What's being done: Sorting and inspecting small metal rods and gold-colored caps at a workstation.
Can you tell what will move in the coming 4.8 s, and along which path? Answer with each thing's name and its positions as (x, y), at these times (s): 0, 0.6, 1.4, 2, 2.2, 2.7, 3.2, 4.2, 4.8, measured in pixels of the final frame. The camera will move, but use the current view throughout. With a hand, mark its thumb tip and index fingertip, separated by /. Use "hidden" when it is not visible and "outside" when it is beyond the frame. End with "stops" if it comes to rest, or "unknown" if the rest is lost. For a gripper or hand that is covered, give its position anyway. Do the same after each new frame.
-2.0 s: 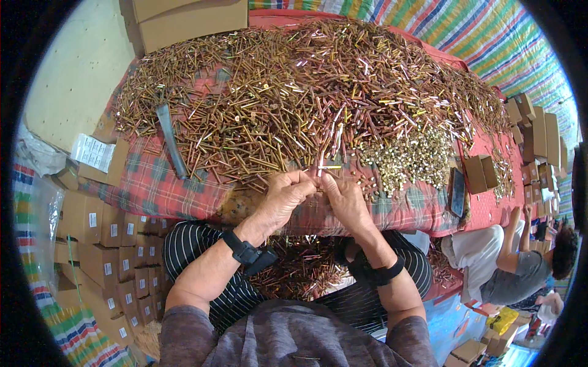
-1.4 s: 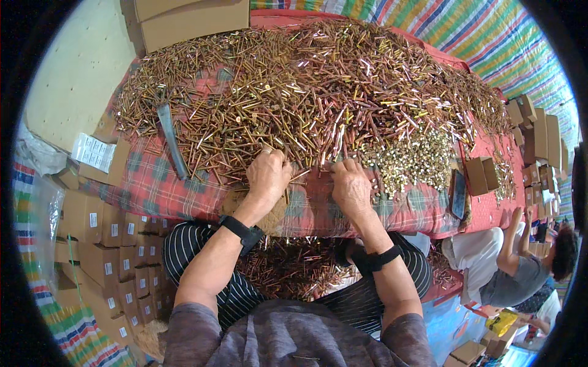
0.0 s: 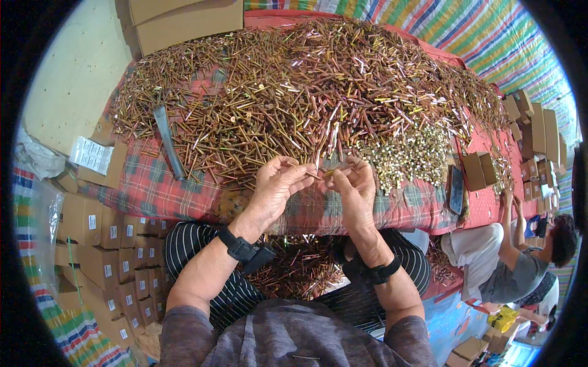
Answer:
gold threaded rod: (313, 176) (313, 174) (313, 172) (301, 174) (304, 173) (305, 174) (305, 176) hidden hidden
copper-gold metal sleeve: (332, 172) (324, 173) (316, 171) hidden hidden hidden hidden hidden hidden
left hand: (303, 165)/(299, 164) (305, 173)/(312, 169) (311, 177)/(313, 175) (296, 175)/(294, 173) (297, 173)/(295, 174) (296, 175)/(294, 174) (297, 175)/(294, 175) (269, 179)/(270, 165) (280, 170)/(283, 163)
right hand: (337, 170)/(347, 159) (334, 174)/(338, 167) (348, 172)/(350, 167) (312, 179)/(312, 172) (312, 178)/(314, 171) (310, 176)/(312, 177) (309, 177)/(315, 175) (313, 184)/(319, 183) (301, 178)/(304, 169)

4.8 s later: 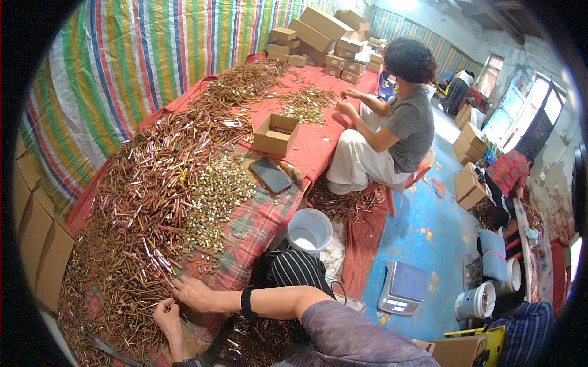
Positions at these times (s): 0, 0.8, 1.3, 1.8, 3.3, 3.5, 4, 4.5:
gold threaded rod: (173, 302) (171, 298) (167, 298) (171, 297) (170, 287) (169, 293) (177, 295) (180, 294)
left hand: (173, 307)/(170, 301) (167, 301)/(159, 294) (166, 300)/(166, 299) (166, 298)/(171, 299) (174, 291)/(179, 292) (173, 294)/(178, 292) (179, 296)/(182, 294) (179, 299)/(181, 297)
right hand: (185, 299)/(180, 293) (190, 298)/(185, 290) (172, 294)/(174, 291) (174, 293)/(174, 287) (176, 287)/(177, 284) (175, 289)/(176, 286) (183, 280)/(187, 282) (208, 205)/(210, 193)

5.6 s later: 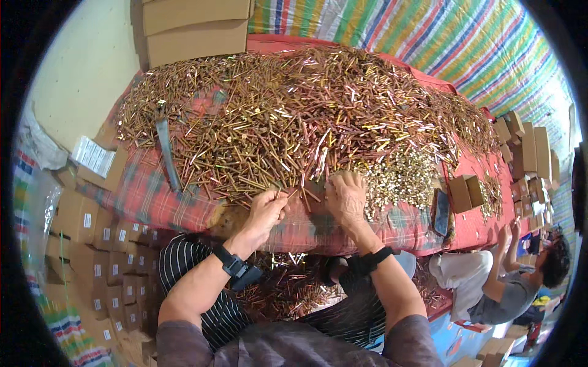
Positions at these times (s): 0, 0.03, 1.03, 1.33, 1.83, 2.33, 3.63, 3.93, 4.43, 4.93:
gold threaded rod: (290, 195) (290, 195) (273, 195) (285, 198) (293, 204) (298, 209) stops
copper-gold metal sleeve: hidden hidden (305, 185) (305, 185) (306, 199) (301, 208) (299, 213) (299, 211) hidden hidden
left hand: (286, 199)/(288, 200) (285, 199)/(288, 200) (278, 197)/(280, 198) (278, 195)/(285, 197) (288, 205)/(295, 204) (293, 212)/(298, 210) (290, 212)/(291, 211) (290, 212)/(291, 210) (290, 212)/(299, 205) (291, 207)/(306, 205)
right hand: (331, 183)/(337, 179) (325, 185)/(331, 181) (317, 192)/(316, 185) (317, 191)/(316, 183) (319, 193)/(319, 188) (305, 210)/(303, 210) (304, 217)/(303, 211) (309, 214)/(304, 212) (297, 218)/(294, 216) (292, 219)/(292, 216)

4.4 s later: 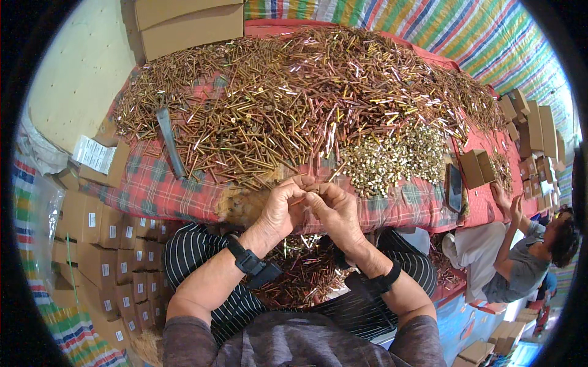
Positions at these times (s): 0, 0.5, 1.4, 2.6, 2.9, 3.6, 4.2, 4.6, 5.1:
gold threaded rod: hidden hidden hidden hidden hidden (296, 172) (303, 184) stops
copper-gold metal sleeve: hidden hidden hidden hidden hidden (316, 161) (313, 184) stops
left hand: (301, 190)/(311, 182) (303, 184)/(318, 182) (308, 189)/(309, 188) (315, 222)/(315, 219) (294, 183)/(293, 179) (294, 175)/(296, 178) (303, 190)/(305, 182) (302, 186)/(307, 184) (305, 185)/(308, 184)
right hand: (309, 195)/(306, 193) (304, 196)/(304, 194) (320, 190)/(320, 184) (324, 191)/(329, 200) (339, 182)/(336, 176) (326, 169)/(327, 165) (328, 190)/(323, 178) (341, 176)/(343, 175) (342, 176)/(343, 174)

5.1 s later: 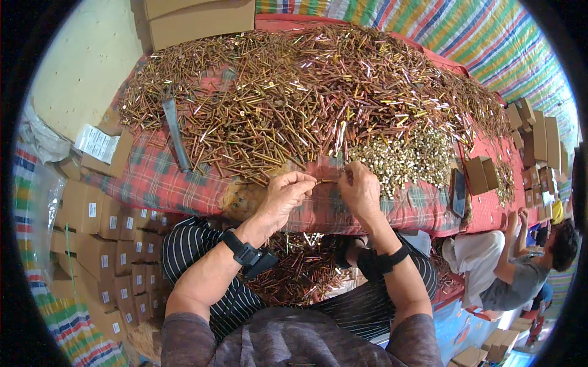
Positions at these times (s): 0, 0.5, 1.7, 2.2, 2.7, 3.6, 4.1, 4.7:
left hand: (313, 183)/(315, 182) (313, 185)/(315, 185) (274, 193)/(284, 187) (276, 185)/(284, 175) (286, 177)/(289, 169) (306, 179)/(312, 172) (312, 186)/(318, 183) (311, 182)/(313, 182)
right hand: (350, 176)/(351, 173) (327, 188)/(326, 184) (339, 184)/(342, 181) (342, 167)/(343, 166) (348, 164)/(348, 157) (338, 184)/(332, 176) (344, 178)/(342, 173) (329, 181)/(328, 179)

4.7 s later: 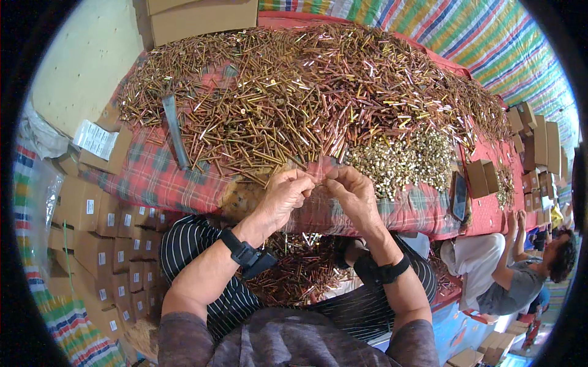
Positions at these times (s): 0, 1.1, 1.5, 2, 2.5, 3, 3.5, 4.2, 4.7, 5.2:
gold threaded rod: hidden hidden hidden hidden (313, 172) (315, 175) (320, 180) (316, 182) (311, 183) (316, 185)
copper-gold metal sleeve: hidden hidden hidden hidden (334, 173) (337, 174) (343, 172) (319, 182) (314, 182) (319, 185)
left hand: (312, 183)/(313, 183) (317, 188)/(316, 190) (324, 208)/(324, 208) (315, 190)/(315, 187) (300, 178)/(308, 175) (298, 178)/(306, 172) (308, 188)/(316, 185) (316, 186)/(321, 185) (307, 183)/(311, 181) (310, 184)/(311, 184)
right hand: (330, 182)/(329, 180) (328, 186)/(324, 187) (329, 185)/(334, 196) (341, 159)/(348, 156) (344, 183)/(342, 173) (344, 184)/(342, 173) (344, 172)/(353, 156) (338, 179)/(342, 178) (355, 174)/(355, 170) (325, 186)/(324, 182)

